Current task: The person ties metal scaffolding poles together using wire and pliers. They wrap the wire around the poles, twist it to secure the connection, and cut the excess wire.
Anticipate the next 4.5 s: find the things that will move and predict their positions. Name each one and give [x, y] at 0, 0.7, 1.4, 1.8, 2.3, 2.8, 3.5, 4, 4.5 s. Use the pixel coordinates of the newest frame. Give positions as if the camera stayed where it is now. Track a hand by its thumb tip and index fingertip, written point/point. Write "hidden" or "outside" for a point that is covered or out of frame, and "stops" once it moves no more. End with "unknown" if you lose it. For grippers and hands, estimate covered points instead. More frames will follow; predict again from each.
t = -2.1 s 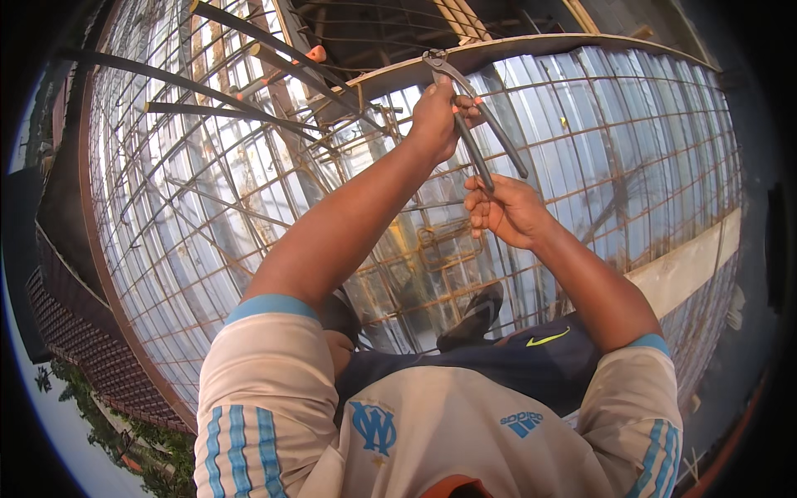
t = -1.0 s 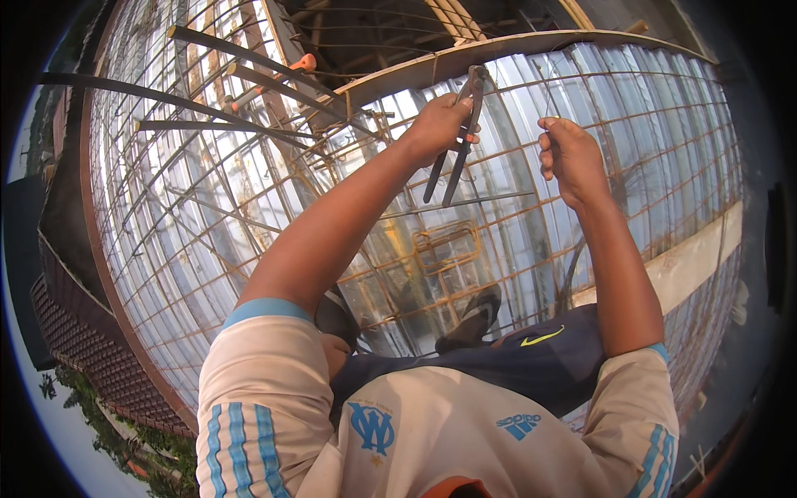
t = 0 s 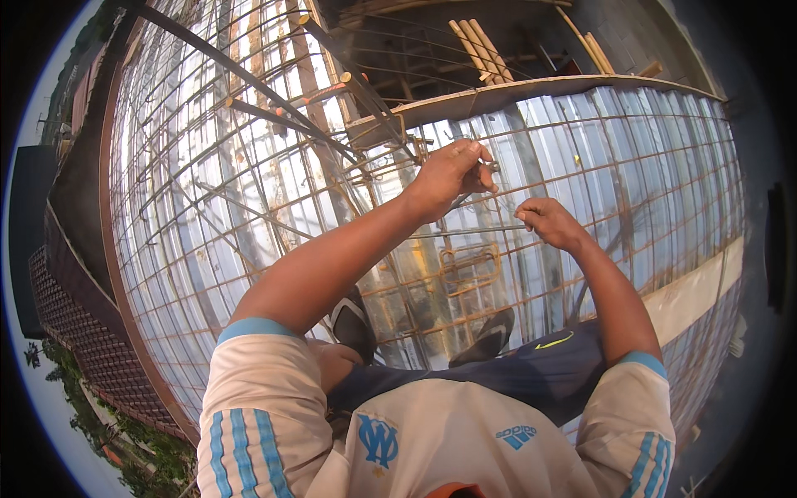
thin piece of tie wire: [519, 214] [447, 188] [395, 177] [408, 190] [423, 192] [429, 189] [415, 196] [424, 214] [422, 210]
left hand: [477, 146]/[488, 161] [413, 188]/[427, 203] [382, 173]/[393, 182] [403, 174]/[406, 189] [418, 190]/[422, 199] [424, 187]/[430, 193] [399, 177]/[406, 185] [415, 212]/[413, 216] [400, 204]/[396, 214]
right hand: [521, 215]/[520, 221] [461, 183]/[462, 189] [410, 183]/[407, 194] [415, 194]/[426, 207] [428, 199]/[435, 207] [426, 203]/[434, 201] [435, 208]/[437, 209] [434, 220]/[437, 224] [446, 212]/[449, 217]

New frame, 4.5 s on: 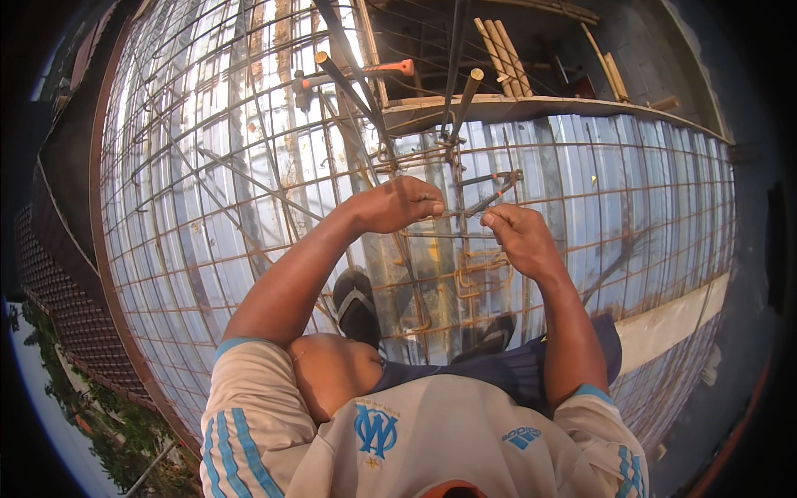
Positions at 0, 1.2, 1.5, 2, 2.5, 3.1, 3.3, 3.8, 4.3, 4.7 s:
thin piece of tie wire: [463, 214] [461, 219] [458, 230] [482, 210] [475, 203] [467, 195] [448, 186] [386, 134] [389, 128] [389, 136]
left hand: [446, 205]/[434, 214] [454, 217]/[442, 232] [447, 217]/[439, 228] [476, 208]/[474, 180] [636, 380]/[651, 334] [392, 149]/[399, 163] [396, 150]/[402, 157] [391, 136]/[396, 147] [390, 138]/[398, 142] [390, 143]/[404, 138]
right hand: [488, 220]/[487, 224] [476, 219]/[476, 223] [470, 243]/[475, 241] [487, 223]/[485, 214] [493, 206]/[494, 194] [469, 193]/[466, 203] [449, 191]/[449, 194] [392, 132]/[395, 119] [380, 120]/[389, 115] [384, 132]/[381, 123]

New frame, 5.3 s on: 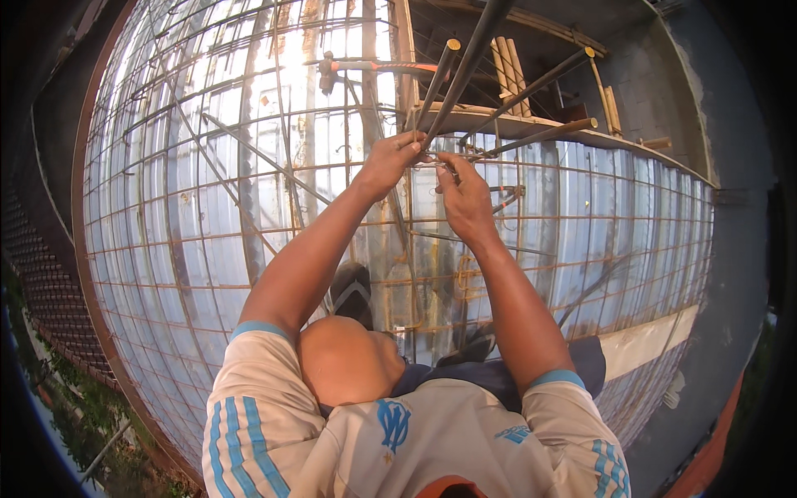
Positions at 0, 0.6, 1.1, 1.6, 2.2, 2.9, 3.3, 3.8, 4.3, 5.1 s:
left hand: [417, 145]/[423, 139] [426, 140]/[423, 132] [415, 142]/[417, 131] [410, 124]/[429, 132] [416, 136]/[425, 136] [423, 141]/[429, 136] [425, 146]/[431, 140] [423, 145]/[435, 130] [429, 149]/[427, 128] [437, 145]/[429, 135]
right hand: [442, 167]/[440, 160] [469, 189]/[461, 182] [458, 164]/[453, 150] [448, 155]/[432, 137] [449, 155]/[445, 148] [438, 158]/[439, 144] [437, 155]/[438, 144] [436, 150]/[439, 137] [435, 148]/[440, 145] [435, 147]/[439, 146]

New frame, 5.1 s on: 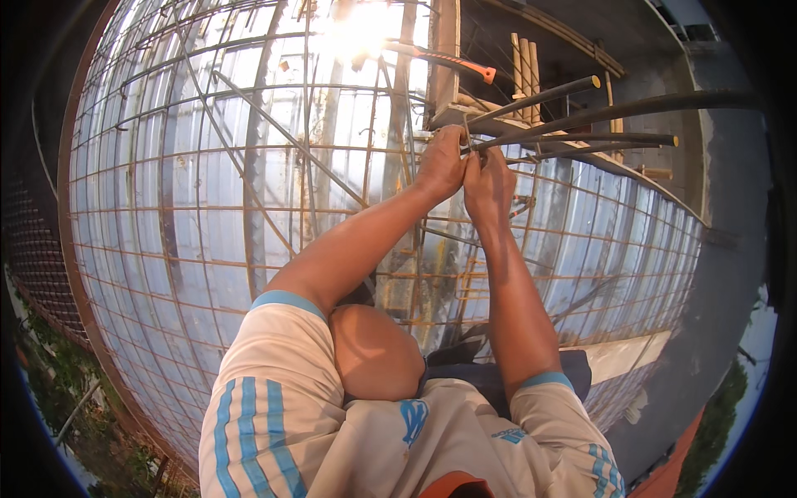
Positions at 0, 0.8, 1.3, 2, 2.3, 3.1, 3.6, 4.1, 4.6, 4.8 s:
left hand: [472, 150]/[465, 137] [465, 143]/[469, 134] [464, 141]/[464, 142] [459, 146]/[461, 150] [454, 148]/[462, 149] [467, 163]/[470, 154] [467, 161]/[469, 151] [464, 158]/[467, 150] [466, 158]/[466, 155] [463, 148]/[465, 145]
right hand: [475, 154]/[477, 153] [475, 157]/[478, 145] [478, 155]/[481, 150] [472, 171]/[476, 167] [460, 164]/[468, 167] [475, 151]/[480, 162] [472, 160]/[483, 166] stops

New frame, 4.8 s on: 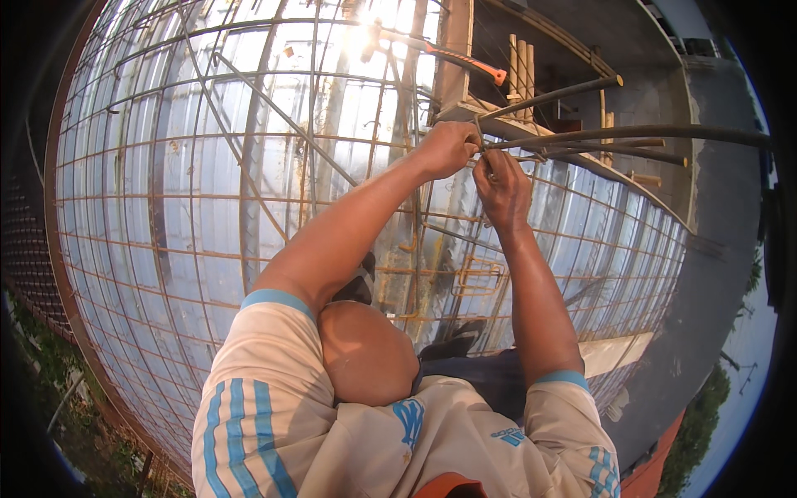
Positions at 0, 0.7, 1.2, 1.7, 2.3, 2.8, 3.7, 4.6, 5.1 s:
metal pincer pliers with dark handles: [519, 208] [519, 208] [519, 208] [519, 208] [522, 205] [527, 220] [464, 212] [459, 195] [456, 188]
thin piece of tie wire: [481, 149] [478, 145] [457, 144] [481, 148] [463, 154] [467, 148] [443, 157] [463, 151] [469, 150]
left hand: [472, 148]/[474, 145] [466, 152]/[474, 137] [455, 126]/[449, 133] [472, 140]/[470, 157] [466, 154]/[454, 161] [469, 162]/[454, 170] [446, 170]/[420, 177] [454, 154]/[448, 155] [458, 156]/[456, 163]
right hand: [484, 161]/[489, 164] [442, 176]/[453, 159] [494, 210]/[498, 216] [480, 207]/[485, 216] [497, 208]/[494, 210] [509, 237]/[503, 230] [424, 240]/[431, 213] [411, 214]/[421, 187] [409, 209]/[411, 183]

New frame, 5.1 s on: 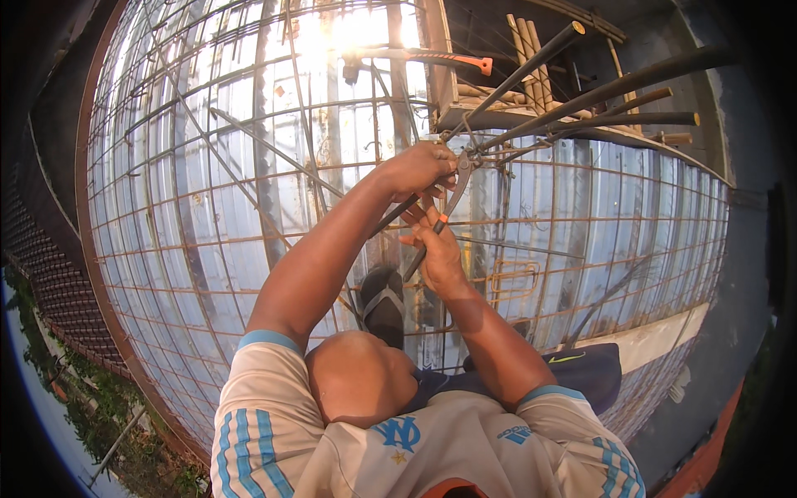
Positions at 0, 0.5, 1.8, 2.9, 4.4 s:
metal pincer pliers with dark handles: [436, 208] [441, 216] [487, 228] [477, 215] [462, 214]
left hand: [456, 163]/[458, 169] [471, 174]/[473, 180] [494, 191]/[477, 187] [491, 188]/[484, 203] [485, 181]/[469, 190]
right hand: [417, 227]/[419, 198] [425, 212]/[413, 221] [464, 254]/[459, 252] [459, 246]/[468, 235] [427, 242]/[434, 236]

